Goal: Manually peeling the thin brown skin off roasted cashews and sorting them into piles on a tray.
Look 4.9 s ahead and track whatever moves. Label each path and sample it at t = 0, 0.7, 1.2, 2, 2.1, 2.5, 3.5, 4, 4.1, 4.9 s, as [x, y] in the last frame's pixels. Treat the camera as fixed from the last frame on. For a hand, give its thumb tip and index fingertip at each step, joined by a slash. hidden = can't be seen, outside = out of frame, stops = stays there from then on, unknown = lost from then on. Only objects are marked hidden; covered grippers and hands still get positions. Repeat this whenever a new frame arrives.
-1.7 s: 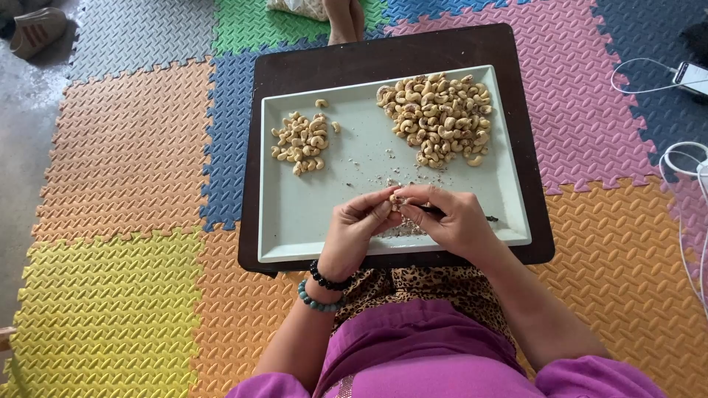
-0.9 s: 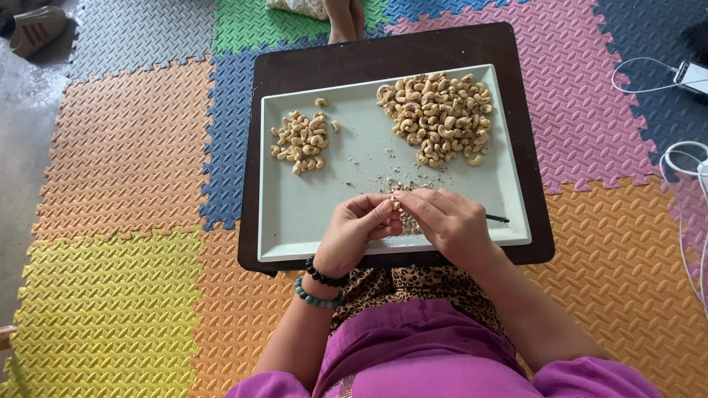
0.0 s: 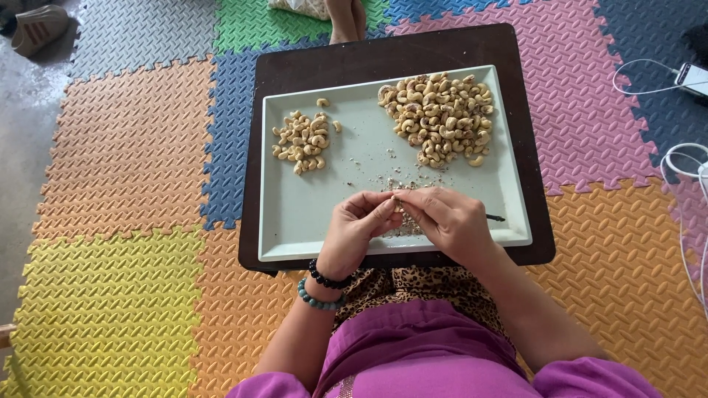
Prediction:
small black peeling knife: [447, 210] [443, 211] [442, 209] [441, 211] [441, 212] [440, 209] [429, 210] stops
roasted cashew: [396, 202] [395, 198] [397, 198] [394, 200] [394, 200] [393, 196] [386, 194] stops
left hand: [390, 203]/[392, 196] [400, 210]/[390, 196] [398, 209]/[392, 193] [394, 209]/[388, 199] [394, 210]/[387, 200] [397, 209]/[387, 187] [388, 205]/[374, 193] [383, 199]/[379, 183] stops
right hand: [404, 204]/[397, 191] [406, 202]/[400, 195] [405, 202]/[399, 189] [405, 209]/[400, 204] [405, 208]/[400, 205] [408, 198]/[400, 193] [393, 194]/[387, 186] [392, 203]/[389, 191] stops

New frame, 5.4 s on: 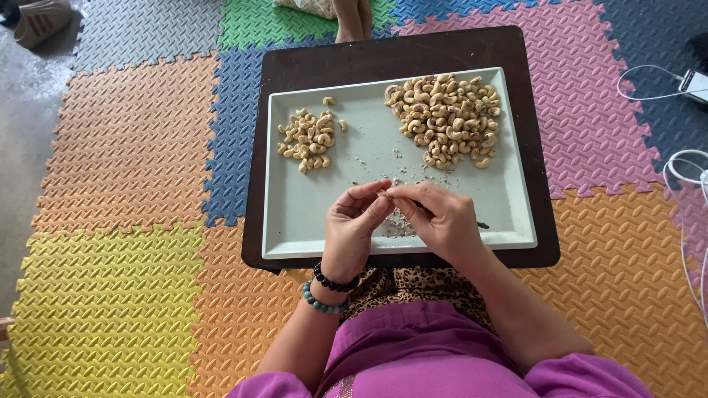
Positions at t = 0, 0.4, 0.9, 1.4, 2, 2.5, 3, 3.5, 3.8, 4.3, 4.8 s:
right hand: [396, 198]/[391, 191] [392, 198]/[390, 184] [395, 196]/[391, 188] [399, 197]/[397, 188] [409, 200]/[403, 183] [402, 203]/[395, 190] [404, 202]/[397, 192] [402, 201]/[397, 195] [404, 202]/[397, 196] [403, 200]/[396, 188] [402, 203]/[396, 195]

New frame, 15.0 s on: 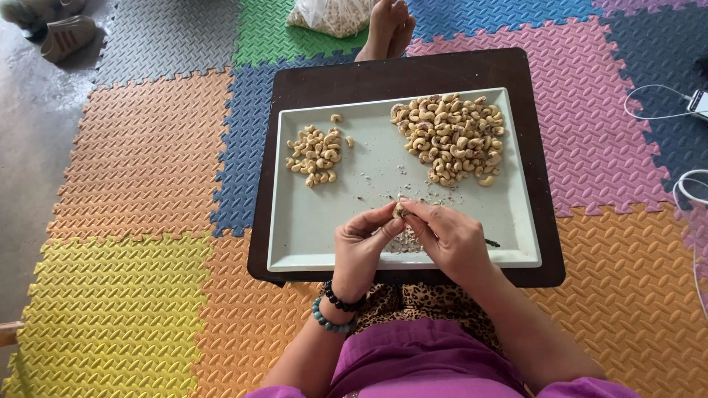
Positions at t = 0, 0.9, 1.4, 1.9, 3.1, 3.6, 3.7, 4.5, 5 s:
small black peeling knife: [447, 228] [441, 228] [446, 228] [449, 232] [443, 229] [449, 228] [452, 225] [462, 220] [481, 207]
left hand: [399, 224]/[394, 207] [401, 224]/[394, 199] [402, 228]/[394, 202] [409, 235]/[399, 212] [401, 232]/[395, 206] [401, 228]/[397, 204] [376, 206]/[381, 191] [415, 144]/[419, 134] [409, 156]/[415, 146]
right hand: [407, 218]/[402, 203] [406, 221]/[399, 203] [408, 219]/[398, 204] [412, 223]/[403, 209] [408, 227]/[398, 207] [414, 221]/[404, 212] [420, 215]/[415, 203] [434, 207]/[431, 197] [456, 186]/[451, 175]

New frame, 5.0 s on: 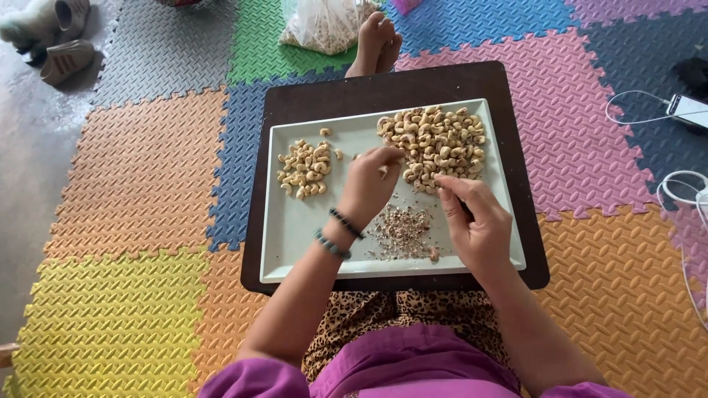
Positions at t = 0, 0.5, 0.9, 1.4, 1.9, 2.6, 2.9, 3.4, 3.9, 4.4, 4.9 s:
small black peeling knife: [467, 210] [436, 228] stops
roasted cashew: [403, 156] [395, 208] [391, 209] [392, 213] stops
left hand: [400, 163]/[405, 154] [395, 222]/[393, 196] [395, 222]/[391, 199] [391, 225]/[388, 203] [389, 224]/[386, 202] [389, 225]/[385, 207] [389, 225]/[387, 207] [390, 226]/[386, 207] [392, 227]/[388, 205] [389, 225]/[388, 205] [387, 223]/[390, 206]
right hand: [442, 191]/[437, 180] [396, 215]/[396, 198] [398, 220]/[397, 204] [401, 216]/[396, 210] [397, 219]/[391, 206] [397, 221]/[391, 215] stops

